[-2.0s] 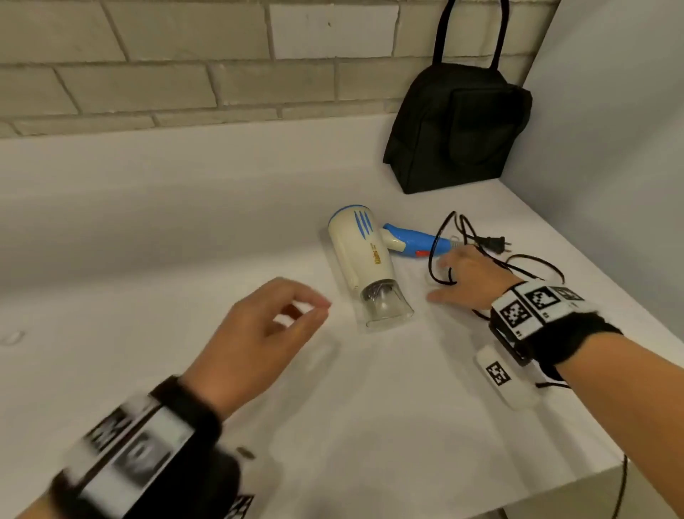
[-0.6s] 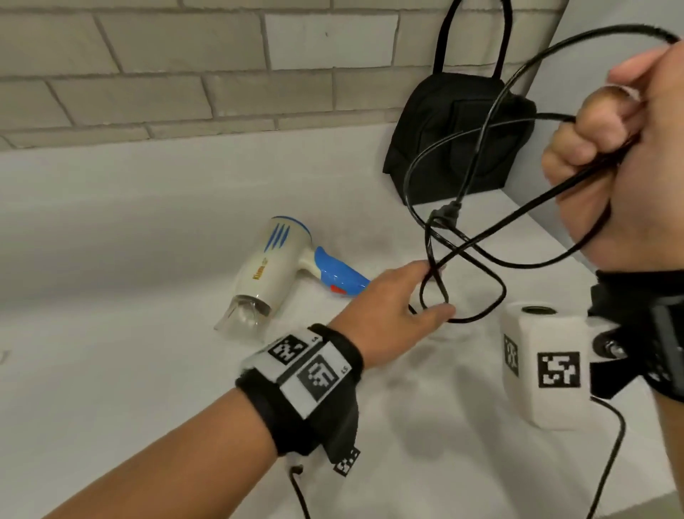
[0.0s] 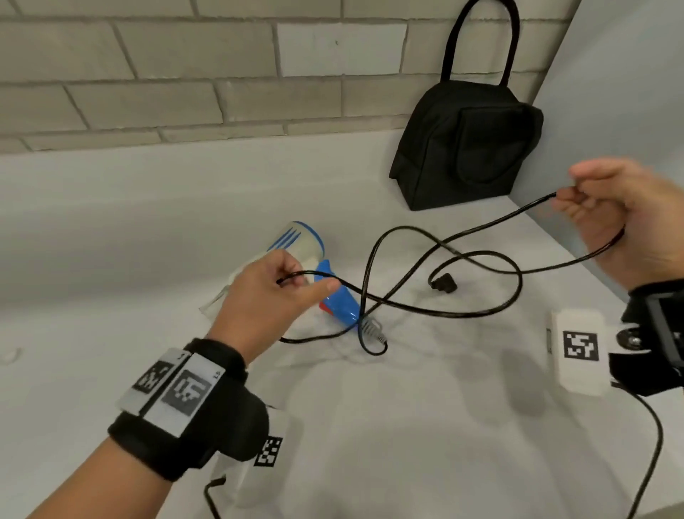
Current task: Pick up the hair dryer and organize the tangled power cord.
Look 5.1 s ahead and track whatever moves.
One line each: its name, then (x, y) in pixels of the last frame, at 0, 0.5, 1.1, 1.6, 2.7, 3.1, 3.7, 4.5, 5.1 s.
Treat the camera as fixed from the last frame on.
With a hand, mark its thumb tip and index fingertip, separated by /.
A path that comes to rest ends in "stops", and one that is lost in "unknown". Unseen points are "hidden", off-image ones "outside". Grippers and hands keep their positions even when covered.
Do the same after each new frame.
white and blue hair dryer: (299, 251) (299, 251) (284, 268) (276, 231) (282, 240) (286, 244) (254, 287) (263, 286) (263, 286)
black power cord: (433, 273) (438, 299) (513, 309) (517, 339) (558, 219) (498, 224) (479, 264) (431, 262) (412, 264)
left hand: (336, 273)/(300, 281) (393, 207)/(361, 243) (359, 315)/(391, 289) (354, 238)/(371, 221) unknown
right hand: (581, 185)/(574, 170) (446, 248)/(442, 207) (501, 262)/(495, 299) (562, 378)/(502, 346) (669, 205)/(657, 213) (603, 206)/(587, 218) (578, 260)/(555, 264) (524, 251)/(492, 258) (472, 248)/(441, 256)

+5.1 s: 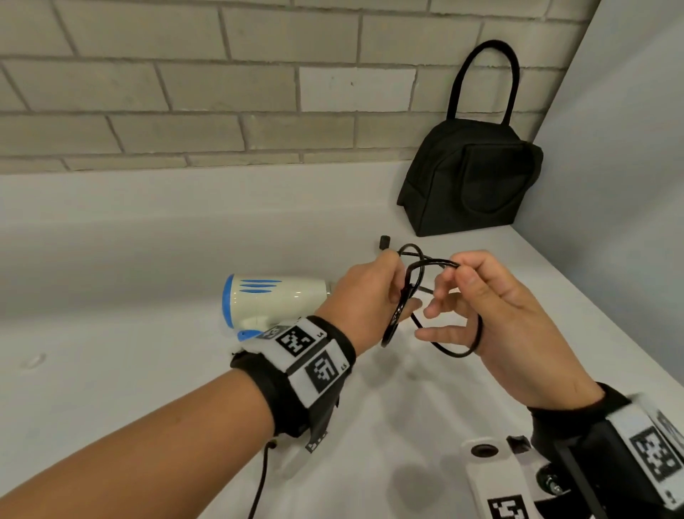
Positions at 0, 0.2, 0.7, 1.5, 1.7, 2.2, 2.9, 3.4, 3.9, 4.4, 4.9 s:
black power cord: (417, 287) (417, 283) (409, 297) (414, 249) (391, 285) (385, 272) (437, 248) (382, 248) (370, 250) (367, 239) (383, 274)
left hand: (421, 297)/(405, 289) (406, 287)/(398, 292) (368, 288)/(415, 287) (210, 208)/(225, 214) (259, 228)/(269, 226) (342, 200)/(368, 206) (292, 241)/(308, 229) (413, 276)/(399, 298) (338, 198)/(359, 220) (258, 205)/(317, 209) (338, 288)/(356, 284)
right hand: (471, 274)/(444, 280) (467, 253)/(455, 259) (411, 281)/(394, 268) (510, 255)/(501, 279) (466, 290)/(453, 278) (369, 274)/(400, 272) (470, 201)/(477, 177) (420, 213)/(436, 187) (376, 303)/(397, 294) (442, 317)/(437, 289) (496, 323)/(460, 314)

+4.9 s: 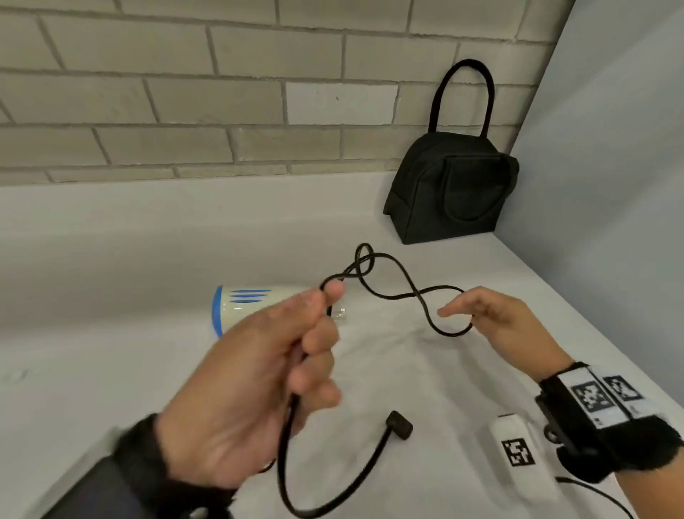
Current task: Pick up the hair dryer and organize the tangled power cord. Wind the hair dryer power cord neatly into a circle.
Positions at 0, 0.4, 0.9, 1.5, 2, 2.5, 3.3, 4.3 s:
white and blue hair dryer: (251, 303) (251, 303) (256, 321) (261, 328) (246, 317) (246, 317) (246, 317) (252, 309)
black power cord: (369, 280) (414, 253) (470, 304) (424, 336) (343, 346) (372, 338) (394, 321) (389, 351)
left hand: (325, 294)/(342, 290) (483, 280)/(480, 283) (304, 399)/(300, 358) (392, 409)/(406, 418) (312, 380)/(300, 389) (350, 361)/(351, 306) (251, 294)/(250, 348) (146, 288)/(157, 339)
right hand: (478, 325)/(444, 318) (501, 368)/(444, 317) (559, 302)/(542, 313) (425, 388)/(397, 334) (343, 296)/(344, 312) (319, 412)/(302, 423) (439, 332)/(448, 353) (527, 365)/(507, 313)

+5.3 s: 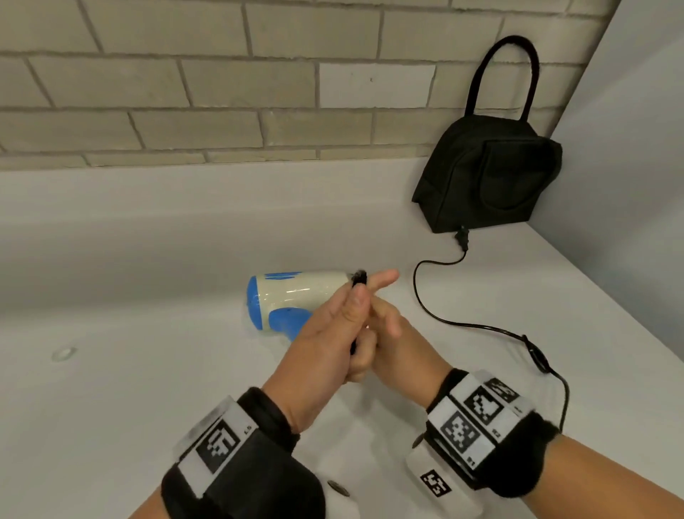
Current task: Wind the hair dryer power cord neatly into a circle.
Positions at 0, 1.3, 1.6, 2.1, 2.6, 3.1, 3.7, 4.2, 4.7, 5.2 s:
black power cord: (454, 323) (395, 363) (363, 315) (337, 293) (394, 307) (385, 350) (387, 315) (366, 266) (336, 327) (335, 319)
left hand: (369, 284)/(412, 280) (377, 320)/(337, 374) (341, 283)/(370, 337) (290, 261)/(299, 304) (346, 271)/(367, 318) (373, 322)/(353, 369) (342, 323)/(340, 341) (300, 290)/(296, 312) (366, 328)/(356, 304) (319, 300)/(302, 335)
right hand: (349, 325)/(344, 302) (372, 334)/(365, 346) (369, 284)/(362, 298) (391, 344)/(378, 335) (347, 380)/(357, 388) (410, 336)/(392, 324) (461, 294)/(456, 311) (436, 284)/(432, 265) (355, 348)/(355, 347) (372, 352)/(387, 348)

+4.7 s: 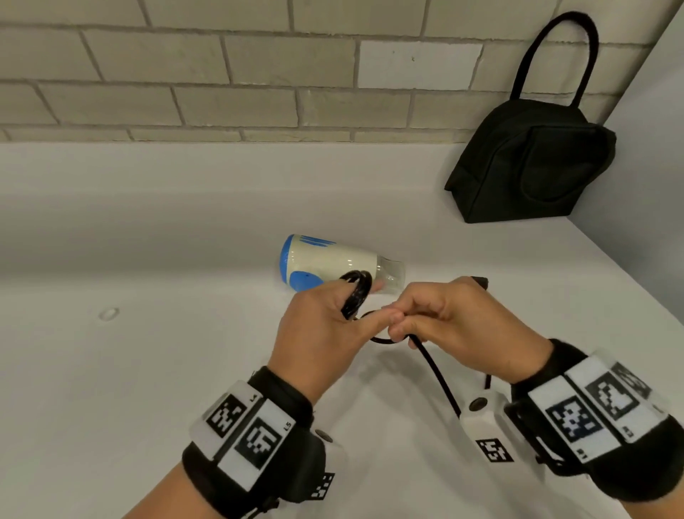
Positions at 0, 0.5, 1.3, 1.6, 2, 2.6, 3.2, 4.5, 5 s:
black power cord: (369, 305) (369, 297) (379, 343) (359, 291) (374, 311) (354, 293) (372, 314) (314, 253) (358, 265)
left hand: (399, 308)/(390, 284) (353, 277)/(336, 310) (399, 336)/(391, 349) (319, 270)/(319, 290) (366, 292)/(357, 287) (333, 274)/(323, 292) (377, 296)/(378, 309) (244, 199)/(282, 223) (307, 222)/(360, 245)
right hand: (387, 327)/(387, 326) (406, 331)/(421, 329) (433, 346)/(403, 365) (464, 320)/(458, 338) (477, 323)/(448, 338) (465, 317)/(447, 334) (488, 355)/(442, 342) (488, 358)/(487, 375) (469, 261)/(470, 221)

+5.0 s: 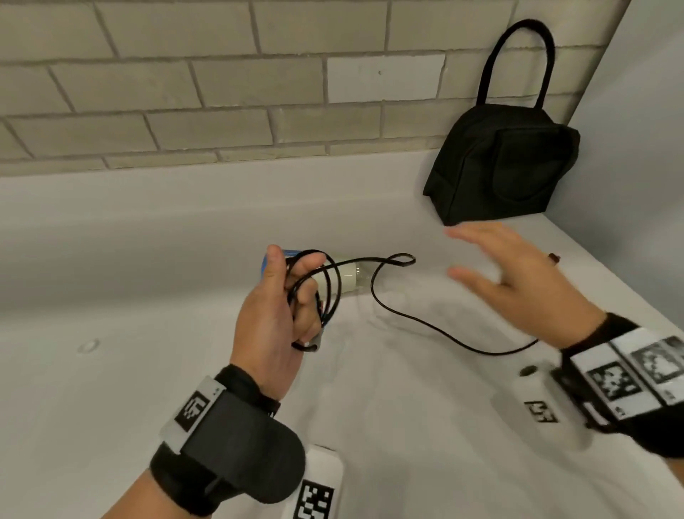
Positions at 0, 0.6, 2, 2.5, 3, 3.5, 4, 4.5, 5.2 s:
black power cord: (329, 280) (368, 312) (357, 287) (340, 298) (353, 325) (350, 302) (335, 293) (273, 241) (360, 340)
left hand: (276, 242)/(330, 261) (343, 278)/(353, 345) (327, 239)/(344, 301) (382, 301)/(365, 319) (363, 326)/(321, 384) (321, 260)/(333, 312) (295, 252)/(297, 298) (210, 206)/(243, 260) (406, 370)/(358, 376)
right hand: (441, 268)/(440, 228) (374, 245)/(363, 249) (366, 300)/(356, 290) (358, 346)/(354, 338) (342, 331)/(326, 314) (343, 275)/(323, 273) (391, 304)/(374, 299) (374, 348)/(347, 305) (379, 337)/(371, 336)

